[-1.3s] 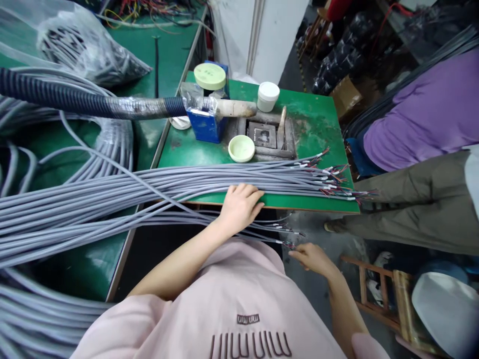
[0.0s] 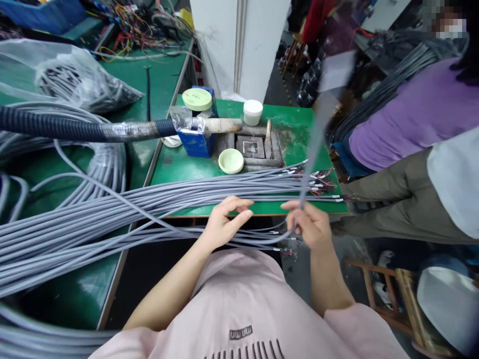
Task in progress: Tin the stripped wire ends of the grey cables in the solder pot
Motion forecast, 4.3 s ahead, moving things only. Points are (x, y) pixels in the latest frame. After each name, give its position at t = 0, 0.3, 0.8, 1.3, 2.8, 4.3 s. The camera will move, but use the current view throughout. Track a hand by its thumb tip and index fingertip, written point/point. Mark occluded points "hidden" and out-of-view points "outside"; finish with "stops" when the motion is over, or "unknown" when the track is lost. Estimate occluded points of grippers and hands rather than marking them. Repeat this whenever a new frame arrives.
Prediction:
grey cable with stripped wire ends: (298, 217) (252, 221) (272, 224) (269, 233) (271, 226) (270, 230)
left hand: (252, 211)/(254, 205) (241, 195)/(246, 194) (268, 214)/(262, 208) (260, 205)/(253, 208) (261, 202)/(255, 205) (257, 208)/(254, 215)
right hand: (294, 210)/(283, 208) (269, 241)/(264, 246) (273, 232)/(274, 242) (266, 239)/(271, 248) (267, 228)/(265, 233) (266, 234)/(261, 233)

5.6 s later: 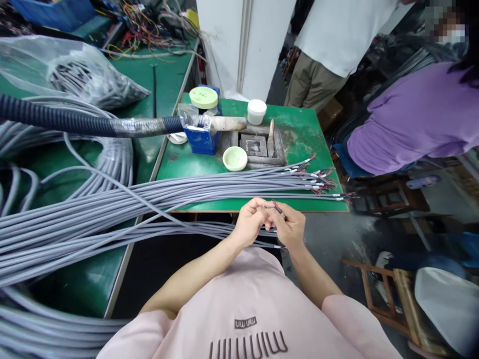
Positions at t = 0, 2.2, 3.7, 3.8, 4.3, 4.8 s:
grey cable with stripped wire ends: (281, 215) (283, 185) (285, 187) (285, 187) (278, 193) (259, 218)
left hand: (273, 210)/(267, 208) (263, 267)/(253, 264) (236, 205)/(227, 217) (236, 205)/(227, 217) (238, 204)/(230, 216) (242, 194)/(241, 188)
right hand: (271, 209)/(265, 207) (260, 137)/(264, 143) (260, 142)/(261, 143) (260, 142)/(261, 144) (256, 151)/(266, 159) (241, 188)/(245, 197)

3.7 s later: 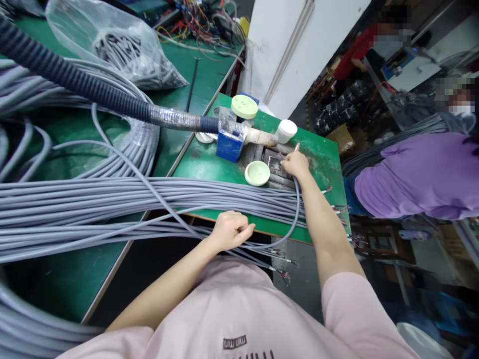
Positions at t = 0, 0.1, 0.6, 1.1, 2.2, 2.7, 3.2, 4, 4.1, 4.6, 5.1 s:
grey cable with stripped wire ends: (296, 213) (297, 213) (299, 225) (281, 251) (271, 231) (276, 252) (271, 256) (265, 267) (263, 267) (265, 259) (259, 255)
left hand: (253, 224)/(240, 235) (253, 225)/(240, 235) (255, 225)/(243, 234) (270, 221)/(266, 211) (259, 209)/(264, 209) (273, 230)/(275, 229) (274, 236)/(274, 237) (275, 249)/(272, 244) (273, 246)/(270, 240) (267, 238)/(267, 234) (256, 231)/(258, 222)
right hand: (284, 162)/(284, 163) (283, 163)/(283, 164) (287, 176)/(294, 186) (268, 213)/(269, 222) (266, 227)/(259, 230) (271, 222)/(271, 217) (275, 210)/(273, 220) (267, 219)/(266, 222) (278, 213)/(277, 215) (259, 214)/(257, 220) (266, 216)/(261, 221)

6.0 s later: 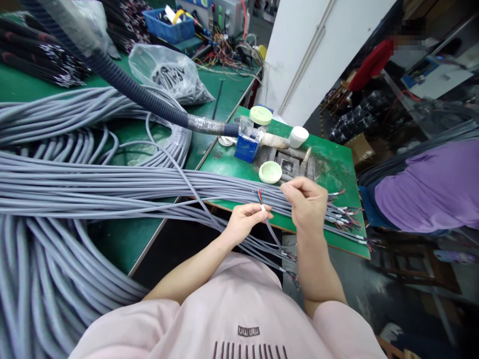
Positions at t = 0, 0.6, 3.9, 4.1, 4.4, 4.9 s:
grey cable with stripped wire ends: (272, 231) (274, 231) (328, 221) (320, 216) (304, 208) (298, 205)
right hand: (281, 185)/(281, 194) (268, 195)/(267, 203) (307, 180)/(298, 174) (300, 163)/(293, 162) (281, 156)/(277, 158) (274, 158)/(271, 162)

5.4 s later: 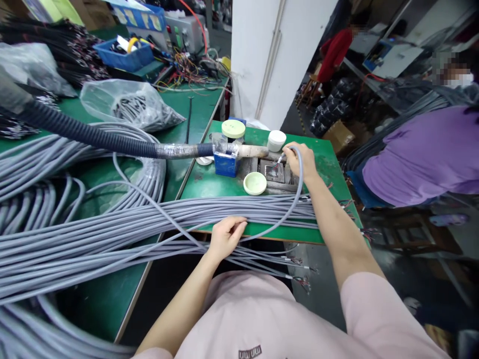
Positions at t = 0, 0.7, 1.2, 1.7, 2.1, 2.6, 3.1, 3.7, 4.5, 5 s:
grey cable with stripped wire ends: (295, 199) (292, 199) (311, 257) (297, 281) (293, 287) (291, 287) (289, 287) (289, 291) (286, 277) (284, 274)
left hand: (245, 223)/(247, 222) (245, 224)/(247, 222) (267, 225)/(275, 235) (279, 233)/(274, 260) (277, 234)/(272, 260) (275, 235)/(273, 258) (272, 234)/(275, 252) (275, 237)/(273, 260) (277, 239)/(280, 258) (261, 230)/(255, 231)
right hand: (285, 148)/(282, 152) (281, 153)/(278, 157) (290, 237)/(283, 228) (286, 267)/(282, 262) (283, 270)/(280, 266) (280, 272)/(275, 266) (278, 272)/(272, 267) (279, 276)/(274, 269) (281, 253)/(276, 275) (273, 246)/(266, 261)

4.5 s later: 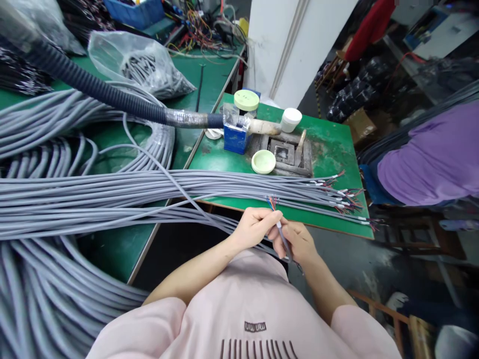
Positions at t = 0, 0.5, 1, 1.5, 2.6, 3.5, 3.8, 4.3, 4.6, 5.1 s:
grey cable with stripped wire ends: (287, 247) (285, 245) (281, 245) (282, 242) (295, 200) (305, 199) (304, 199) (305, 199) (318, 217) hidden
left hand: (283, 211)/(282, 230) (267, 200)/(260, 202) (273, 201)/(267, 199) (270, 205)/(266, 206) (261, 200)/(261, 194) (263, 202)/(262, 193) (263, 201)/(262, 194) (262, 201)/(261, 194) (262, 200)/(262, 193) (275, 204)/(276, 203)
right hand: (284, 226)/(276, 247) (276, 220)/(268, 233) (270, 217)/(265, 228) (271, 213)/(271, 225) (264, 157)/(268, 163) (292, 148)/(294, 152) (291, 150)/(292, 153) (291, 149)/(293, 154) (333, 184)/(329, 178) (299, 251)/(293, 248)

